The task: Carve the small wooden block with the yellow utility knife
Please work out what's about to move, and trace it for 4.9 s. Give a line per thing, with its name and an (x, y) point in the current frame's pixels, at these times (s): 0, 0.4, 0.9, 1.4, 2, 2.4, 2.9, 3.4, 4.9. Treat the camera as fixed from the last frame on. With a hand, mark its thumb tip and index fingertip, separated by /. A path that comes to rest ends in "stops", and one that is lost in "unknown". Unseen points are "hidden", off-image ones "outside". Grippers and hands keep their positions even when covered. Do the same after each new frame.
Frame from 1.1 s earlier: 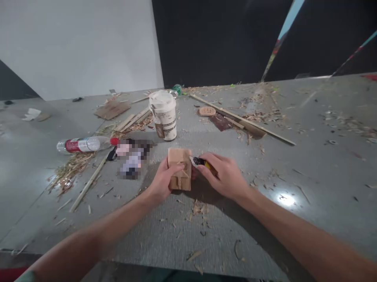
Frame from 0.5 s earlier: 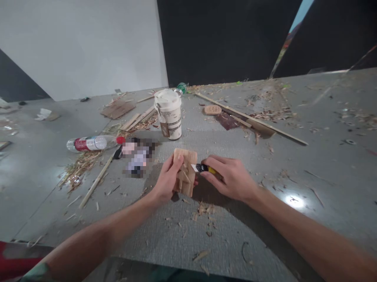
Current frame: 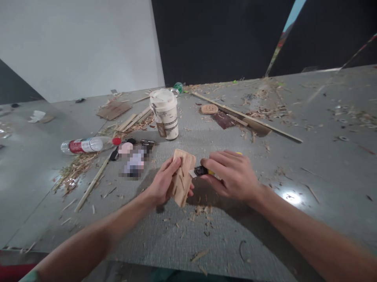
small wooden block: (184, 180) (187, 188) (191, 199) (180, 180) (196, 224) (182, 182) (195, 208) (186, 177) (182, 173)
yellow and black utility knife: (210, 171) (210, 170) (251, 130) (209, 173) (239, 141) (217, 165) (229, 147) (220, 155) (201, 175)
right hand: (200, 175)/(204, 171) (200, 172)/(205, 168) (239, 129)/(239, 136) (200, 179)/(203, 175) (227, 139)/(227, 142) (208, 168)/(208, 166) (221, 144)/(222, 149) (209, 155)/(210, 156) (197, 176)/(199, 173)

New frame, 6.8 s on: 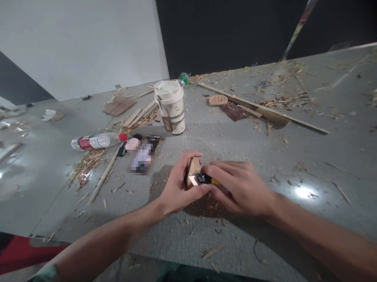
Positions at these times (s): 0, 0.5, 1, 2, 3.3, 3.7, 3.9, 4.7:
small wooden block: (193, 172) (191, 173) (190, 173) (189, 175) (186, 176) (187, 177) (188, 178) (184, 184)
yellow and black utility knife: (213, 180) (213, 179) (212, 178) (211, 176) (211, 174) (213, 177) (212, 182) (218, 169)
left hand: (211, 186)/(202, 157) (210, 183)/(201, 161) (210, 181)/(199, 162) (206, 178)/(199, 168) (206, 176)/(193, 173) (210, 180)/(193, 172) (212, 184)/(195, 173) (195, 168)/(190, 169)
right hand: (206, 184)/(206, 182) (207, 181)/(207, 179) (208, 180)/(206, 178) (207, 177)/(207, 176) (204, 176)/(207, 176) (205, 180)/(206, 179) (205, 185)/(205, 183) (209, 171)/(208, 168)

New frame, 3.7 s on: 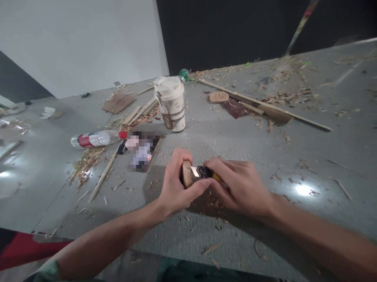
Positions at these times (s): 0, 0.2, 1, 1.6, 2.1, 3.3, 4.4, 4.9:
yellow and black utility knife: (214, 175) (213, 180) (219, 166) (216, 168) (214, 170) (212, 174) (212, 170) (219, 163)
left hand: (211, 177)/(194, 169) (213, 182)/(195, 171) (196, 165)/(190, 166) (183, 151)/(186, 162) (187, 160)/(197, 163) (215, 179)/(192, 166) (207, 166)/(193, 165) (203, 162)/(188, 164)
right hand: (206, 177)/(207, 177) (206, 182)/(206, 180) (210, 168)/(209, 165) (206, 169)/(207, 168) (205, 173)/(208, 173) (205, 176)/(208, 175) (207, 170)/(211, 172) (210, 164)/(213, 162)

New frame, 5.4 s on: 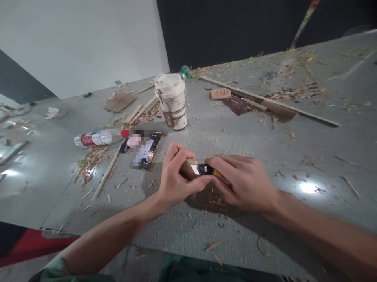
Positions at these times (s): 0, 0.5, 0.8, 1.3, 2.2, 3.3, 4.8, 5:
small wooden block: (188, 171) (188, 174) (188, 173) (189, 174) (188, 175) (190, 183) (187, 185) (187, 184)
yellow and black utility knife: (214, 172) (216, 167) (217, 171) (215, 175) (217, 174) (215, 179) (207, 191) (207, 187)
left hand: (217, 174)/(195, 167) (203, 167)/(191, 175) (215, 173)/(193, 167) (217, 179)/(196, 170) (214, 176)/(192, 170) (218, 182)/(194, 175) (181, 144)/(187, 163) (181, 143)/(186, 161)
right hand: (208, 173)/(210, 173) (207, 169)/(210, 168) (208, 174)/(209, 171) (207, 179)/(209, 174) (207, 177)/(209, 173) (206, 183)/(207, 178) (200, 196)/(204, 192) (200, 191)/(205, 188)

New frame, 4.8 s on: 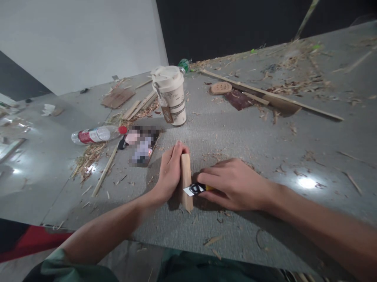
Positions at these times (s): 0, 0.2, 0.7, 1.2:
yellow and black utility knife: (207, 187) (207, 183) (207, 181) (208, 176)
right hand: (199, 193)/(203, 188) (200, 188)/(204, 184) (200, 185)/(205, 181) (201, 179)/(208, 176)

